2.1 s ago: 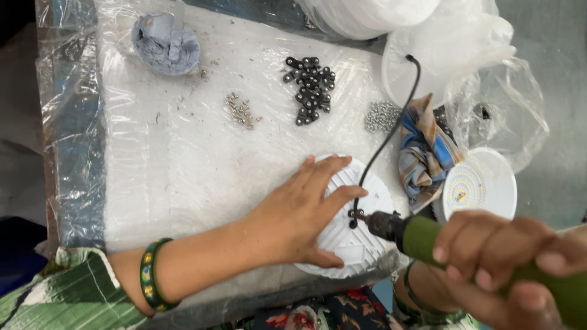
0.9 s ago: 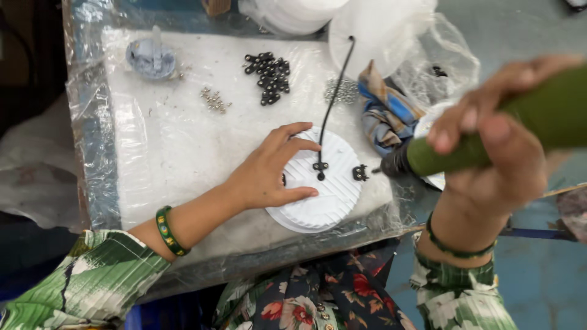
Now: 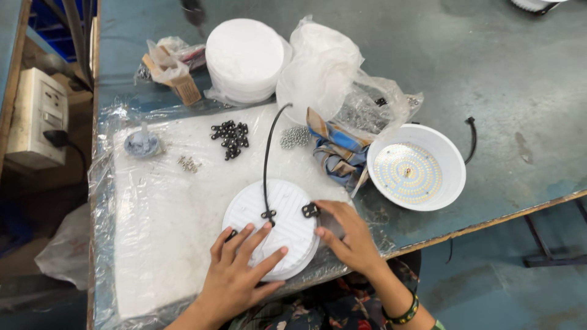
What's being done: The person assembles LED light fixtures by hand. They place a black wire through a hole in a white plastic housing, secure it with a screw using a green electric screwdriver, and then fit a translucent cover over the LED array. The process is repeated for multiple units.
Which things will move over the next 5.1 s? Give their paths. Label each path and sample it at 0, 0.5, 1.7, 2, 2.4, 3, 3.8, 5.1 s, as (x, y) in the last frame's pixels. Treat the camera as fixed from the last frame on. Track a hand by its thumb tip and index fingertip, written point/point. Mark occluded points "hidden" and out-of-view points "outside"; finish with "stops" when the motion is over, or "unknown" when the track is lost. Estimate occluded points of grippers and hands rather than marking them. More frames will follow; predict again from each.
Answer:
white round LED light housing with black wire: (271, 229) (246, 173) (270, 199) (272, 191) (263, 202) stops
translucent white round cover: (309, 93) (309, 93) (309, 93) (309, 93) (309, 93) (305, 87) hidden (280, 179)
left hand: (283, 282)/(286, 248) (191, 166)/(198, 153) (213, 218)/(237, 203) (220, 212)/(242, 200) (206, 202)/(207, 198) (309, 120)/(310, 119) unknown
right hand: (318, 230)/(319, 203) (315, 206)/(304, 154) (357, 173)/(351, 131) (365, 169)/(366, 145) (418, 213)/(423, 196) (366, 241)/(366, 236) (313, 287)/(313, 271) (305, 221)/(318, 164)

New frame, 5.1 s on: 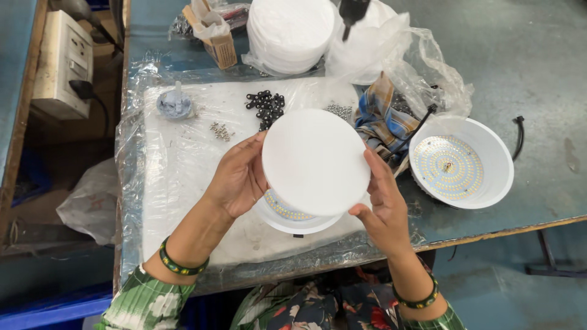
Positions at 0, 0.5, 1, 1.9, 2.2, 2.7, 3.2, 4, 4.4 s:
white round LED light housing with black wire: (298, 188) (298, 188) (298, 188) (298, 188) (298, 188) (302, 176) (297, 172) stops
translucent white round cover: (316, 162) (314, 152) (317, 161) (320, 170) (302, 173) (292, 172) (282, 157) stops
left hand: (262, 135)/(286, 131) (260, 145)/(270, 133) (275, 186)/(275, 133) (272, 176)/(270, 141) (263, 192)/(260, 151) (257, 208)/(258, 168) (254, 201)/(250, 163) (256, 199)/(248, 166) (256, 199)/(252, 181)
right hand: (353, 210)/(368, 152) (371, 173)/(359, 139) (385, 155)/(363, 134) (382, 195)/(363, 134) (359, 204)/(350, 151) (347, 211)/(331, 168) (338, 197)/(318, 153) (333, 191)/(314, 151) (332, 193)/(314, 152)

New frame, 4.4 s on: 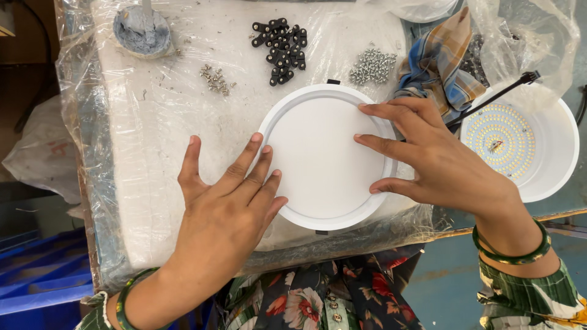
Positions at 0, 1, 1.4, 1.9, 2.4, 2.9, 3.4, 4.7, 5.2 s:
white round LED light housing with black wire: (327, 157) (326, 156) (326, 157) (328, 142) (318, 162) (318, 157) (314, 146) (281, 154) (283, 152)
translucent white round cover: (327, 158) (324, 156) (324, 156) (325, 141) (317, 164) (316, 158) (313, 146) (285, 156) (287, 155)
left hand: (282, 202)/(277, 178) (310, 236)/(322, 205) (301, 219)/(320, 203) (302, 206)/(322, 188) (297, 220)/(314, 205) (280, 215)/(300, 197) (281, 204)/(298, 186) (256, 142)/(243, 104) (259, 140)/(245, 103)
right hand: (374, 196)/(358, 145) (369, 186)/(362, 138) (349, 188)/(353, 129) (335, 185)/(330, 116) (329, 192)/(324, 150) (342, 208)/(329, 197) (338, 195)/(325, 183) unknown

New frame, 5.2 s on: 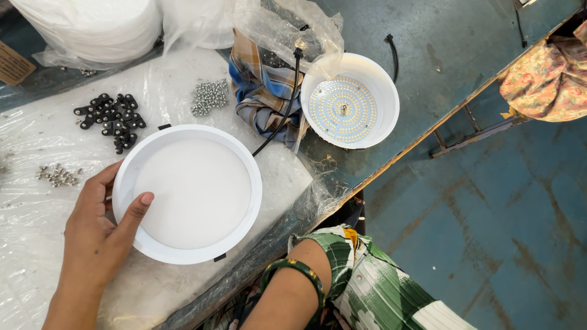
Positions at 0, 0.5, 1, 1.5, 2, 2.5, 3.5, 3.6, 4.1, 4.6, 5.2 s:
white round LED light housing with black wire: (187, 193) (193, 190) (218, 178) (223, 180) (189, 125) (227, 152) (230, 204) (232, 201) (236, 208) (250, 225) (258, 227)
translucent white round cover: (192, 193) (197, 190) (218, 177) (226, 185) (192, 130) hidden hidden hidden hidden hidden hidden
left hand: (151, 194)/(123, 167) (147, 190)/(129, 164) (158, 170)/(153, 148) (194, 162)/(184, 106) (157, 99)/(140, 39) (214, 167)/(209, 115) (227, 221)/(235, 180) (230, 220)/(233, 177) (241, 225)/(237, 189) (238, 242)/(246, 214) (245, 242)/(257, 213)

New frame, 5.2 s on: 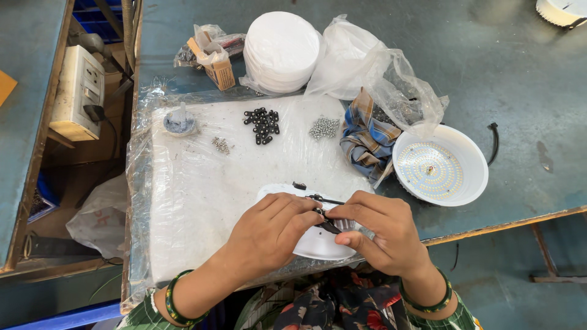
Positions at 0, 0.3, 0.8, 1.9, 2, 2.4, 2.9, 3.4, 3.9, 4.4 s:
white round LED light housing with black wire: (314, 223) (314, 222) (313, 223) (312, 216) (312, 218) (311, 226) (300, 212) (274, 167) (274, 161) (295, 168)
left hand: (298, 234)/(317, 213) (301, 232)/(318, 213) (304, 232)/(321, 213) (298, 228)/(312, 201) (297, 232)/(312, 204) (300, 237)/(312, 217) (281, 218)/(289, 187) (253, 151)/(240, 127) (265, 154)/(242, 119) (285, 187)/(283, 148)
right hand: (335, 240)/(333, 213) (335, 238)/(334, 211) (340, 237)/(338, 212) (329, 221)/(328, 201) (330, 227)/(329, 204) (331, 255)/(331, 216) (336, 228)/(331, 190) (288, 187)/(319, 138) (287, 177)/(317, 144) (300, 199)/(322, 148)

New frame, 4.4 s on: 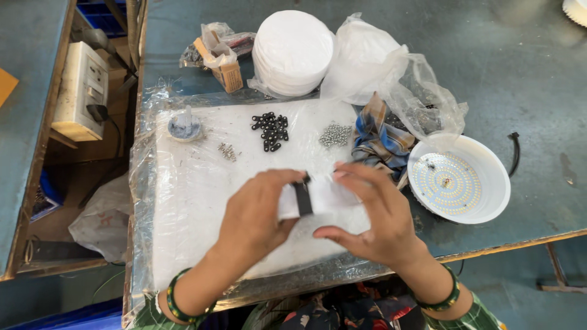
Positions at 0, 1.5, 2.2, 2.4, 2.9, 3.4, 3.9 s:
white round LED light housing with black wire: (310, 196) (338, 262) (329, 255) (321, 240) (317, 223) (315, 230) (312, 228)
left hand: (297, 213)/(296, 174) (343, 290)/(344, 252) (323, 280)/(351, 255) (314, 255)/(350, 239) (312, 237)/(338, 198) (296, 232)/(328, 186) (297, 232)/(330, 180)
right hand: (315, 231)/(342, 178) (362, 282)/(362, 252) (342, 270)/(351, 249) (337, 247)/(348, 235) (359, 202)/(358, 195) (344, 146)/(345, 143) (346, 146)/(350, 146)

